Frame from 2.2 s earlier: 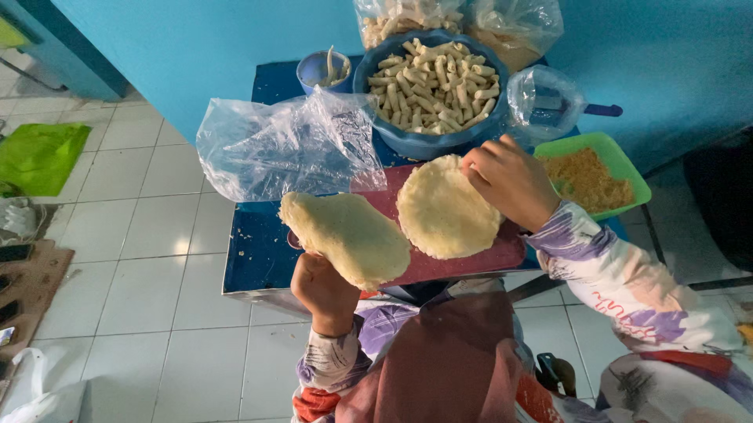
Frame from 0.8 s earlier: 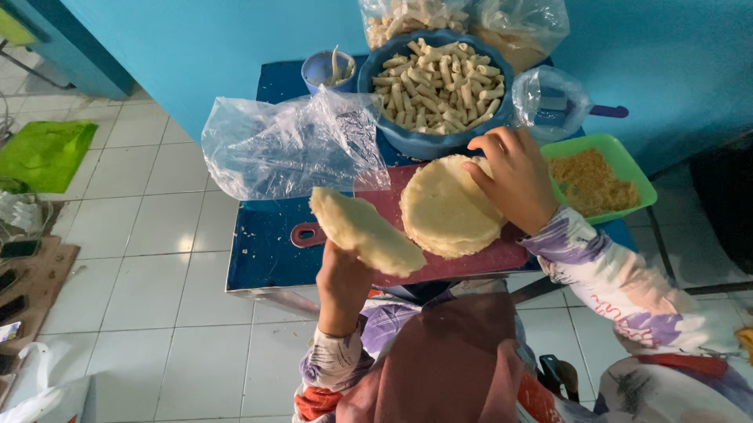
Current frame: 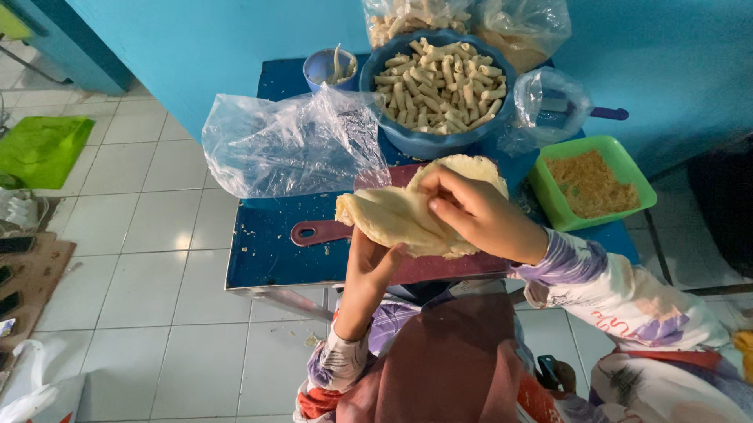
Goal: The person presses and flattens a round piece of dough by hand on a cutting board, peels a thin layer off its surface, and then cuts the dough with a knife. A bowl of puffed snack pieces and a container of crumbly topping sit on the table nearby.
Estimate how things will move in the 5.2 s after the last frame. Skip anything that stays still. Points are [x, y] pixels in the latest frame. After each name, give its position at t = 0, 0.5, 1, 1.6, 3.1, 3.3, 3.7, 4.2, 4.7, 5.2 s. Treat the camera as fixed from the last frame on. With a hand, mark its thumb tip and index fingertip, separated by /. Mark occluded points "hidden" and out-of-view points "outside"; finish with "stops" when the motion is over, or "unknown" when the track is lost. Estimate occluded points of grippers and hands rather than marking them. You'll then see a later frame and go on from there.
bunch of round dough wrappers: [388, 220] [369, 229] [371, 228] [373, 229] [387, 222] [391, 222] [384, 220] [380, 217] [390, 223] [364, 237]
thin round dough wrapper: [409, 209] [449, 202] [504, 138] [455, 195] [448, 200] [448, 200] [458, 190] stops
thin round dough wrapper: hidden hidden hidden hidden hidden hidden hidden hidden [396, 199] [462, 156]
left hand: [402, 246]/[382, 206] [362, 249]/[358, 210] [362, 246]/[361, 210] [363, 245]/[361, 208] [392, 241]/[382, 207] [397, 241]/[385, 206] [405, 242]/[392, 211] [403, 240]/[382, 204] [405, 243]/[381, 203] [329, 248]/[333, 218]
right hand: [426, 206]/[420, 197] [446, 162]/[445, 159] [496, 119]/[505, 111] [446, 222]/[431, 209] [443, 212]/[448, 182] [445, 200]/[442, 179] [419, 235]/[419, 218] [415, 238]/[412, 227] [407, 217]/[407, 197] [474, 126]/[481, 116]

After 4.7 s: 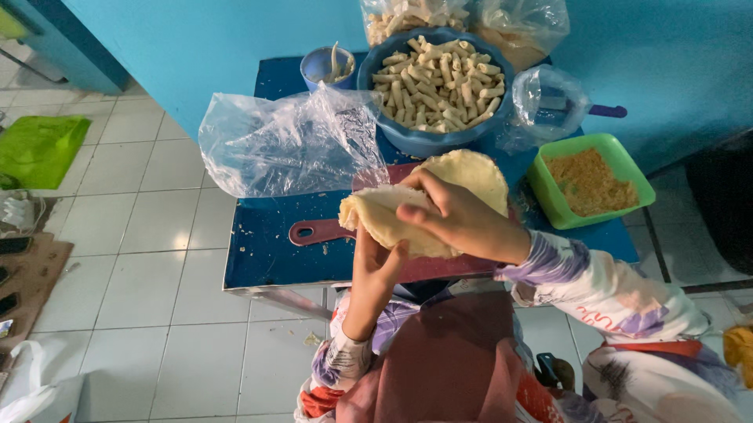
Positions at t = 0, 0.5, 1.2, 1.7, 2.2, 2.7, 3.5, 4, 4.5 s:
bunch of round dough wrappers: [388, 222] [363, 236] [356, 236] [383, 222] [389, 221] [356, 245] [376, 232] stops
thin round dough wrapper: [394, 197] [461, 154] [452, 196] [455, 190] [455, 190] [455, 190] hidden hidden hidden
thin round dough wrapper: hidden hidden hidden hidden [412, 206] [467, 157] [451, 198] [446, 204] [450, 198]
left hand: [404, 242]/[380, 202] [327, 247]/[332, 217] [335, 245]/[334, 214] [381, 235]/[372, 206] [403, 240]/[389, 206] [316, 242]/[335, 214] [353, 231]/[362, 202] [367, 231]/[372, 205] [369, 238]/[373, 212]
right hand: [406, 216]/[405, 196] [473, 124]/[479, 113] [440, 214]/[437, 196] [433, 216]/[433, 201] [421, 209]/[420, 200] [484, 125]/[490, 135] [438, 226]/[437, 206] [467, 177]/[471, 172] [462, 174]/[468, 159]

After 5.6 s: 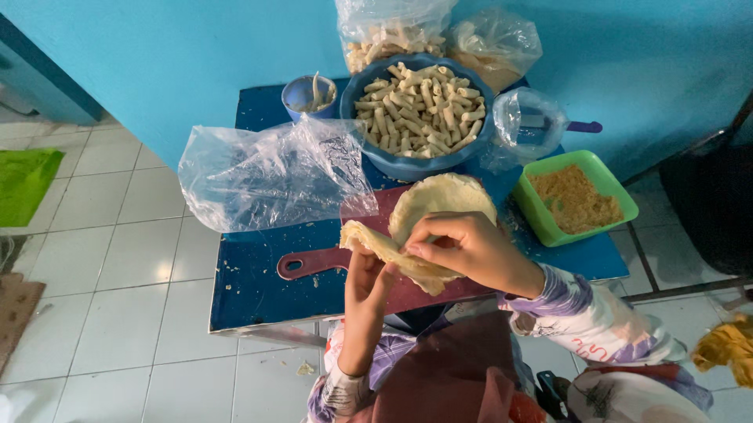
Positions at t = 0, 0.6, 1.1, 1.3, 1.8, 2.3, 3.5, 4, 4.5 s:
bunch of round dough wrappers: [394, 255] [385, 268] [376, 277] [348, 275] [341, 281] [350, 280] [381, 252] [379, 268] [372, 263]
thin round dough wrapper: hidden [399, 239] [417, 219] [442, 212] [489, 168] [442, 220] [450, 218] stops
left hand: [393, 265]/[387, 243] [372, 275]/[356, 238] [345, 285]/[344, 244] [304, 286]/[322, 251] [295, 278]/[320, 252] [313, 275]/[323, 243] [386, 262]/[371, 239] [376, 280]/[367, 238] [369, 280]/[358, 243]
right hand: [416, 252]/[411, 251] [411, 232]/[405, 218] [421, 177]/[429, 167] [450, 161]/[451, 167] [483, 138]/[491, 134] [411, 240]/[414, 227] [402, 249]/[401, 241] [385, 231]/[388, 224] [382, 253]/[383, 224]

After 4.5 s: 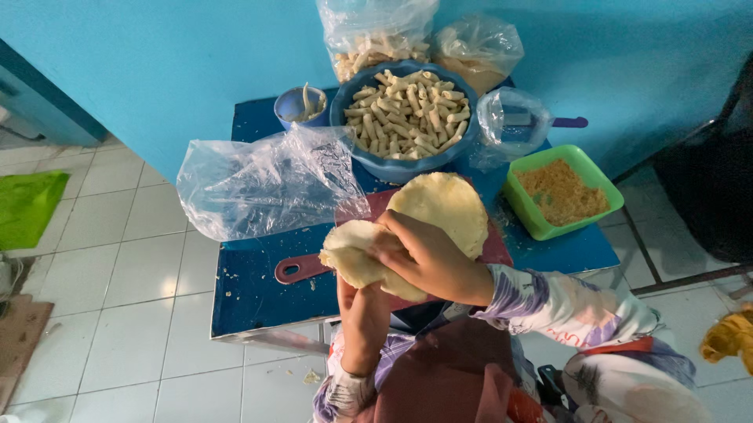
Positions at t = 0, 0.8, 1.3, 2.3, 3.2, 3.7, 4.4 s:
bunch of round dough wrappers: [371, 267] [369, 292] [348, 281] [362, 275] [387, 248] [370, 248] [382, 240]
thin round dough wrapper: [362, 239] [430, 214] [463, 156] [432, 224] [442, 206] stops
thin round dough wrapper: hidden hidden hidden hidden [393, 230] [367, 228] [369, 212]
left hand: [369, 283]/[357, 247] [332, 303]/[341, 296] [315, 290]/[327, 266] [336, 280]/[336, 244] [385, 261]/[374, 242] [384, 268]/[367, 236] [381, 244]/[367, 212]
right hand: [378, 255]/[378, 226] [431, 173]/[440, 164] [452, 182]/[451, 169] [450, 194]/[452, 184] [410, 222]/[410, 216] [370, 235]/[373, 223] [369, 219]/[371, 207]

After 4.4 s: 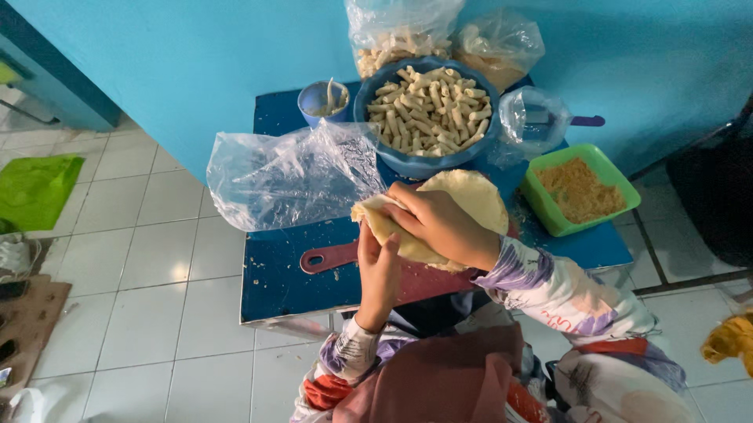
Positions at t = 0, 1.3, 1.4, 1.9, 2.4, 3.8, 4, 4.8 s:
bunch of round dough wrappers: [398, 233] [354, 270] [355, 266] [385, 241] [403, 218] [401, 224] [394, 221] [394, 231]
thin round dough wrapper: [386, 206] [454, 213] [454, 214] [455, 213] [481, 215] stops
left hand: [396, 236]/[381, 205] [329, 267]/[335, 242] [329, 262]/[335, 236] [374, 239]/[370, 214] [395, 228]/[397, 218] [399, 225]/[393, 216] [393, 222]/[389, 216] [385, 239]/[370, 208]
right hand: [387, 213]/[389, 201] [426, 226]/[417, 209] [424, 230]/[419, 212] [438, 220]/[435, 212] [427, 241]/[417, 214] [420, 225]/[411, 217] [420, 235]/[415, 223] [427, 193]/[426, 194]

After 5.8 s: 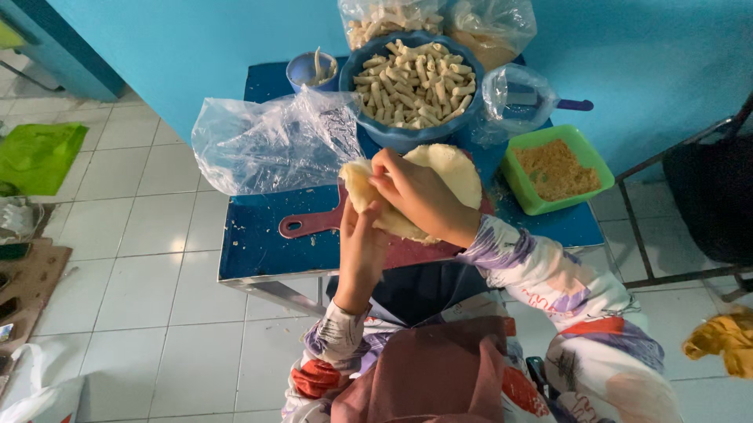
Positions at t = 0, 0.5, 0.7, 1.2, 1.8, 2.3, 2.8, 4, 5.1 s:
bunch of round dough wrappers: [373, 200] [338, 223] [334, 226] [358, 229] [365, 230] [380, 226] [366, 219] [376, 216] [377, 217]
thin round dough wrapper: [373, 177] [420, 167] [436, 160] [435, 182] [432, 191] [431, 195] [431, 194] [436, 184] [436, 184]
left hand: [372, 205]/[371, 181] [304, 233]/[308, 193] [288, 234]/[302, 205] [334, 222]/[348, 210] [346, 222]/[360, 210] [368, 219]/[370, 197] [352, 217]/[352, 198] [385, 225]/[381, 207] [375, 231]/[373, 200]
right hand: [372, 186]/[380, 172] [435, 125]/[442, 106] [447, 120]/[448, 103] [415, 181]/[404, 159] [403, 186]/[405, 177] [406, 207]/[403, 163] [400, 192]/[399, 160] [401, 231]/[395, 214] [381, 195]/[388, 189]

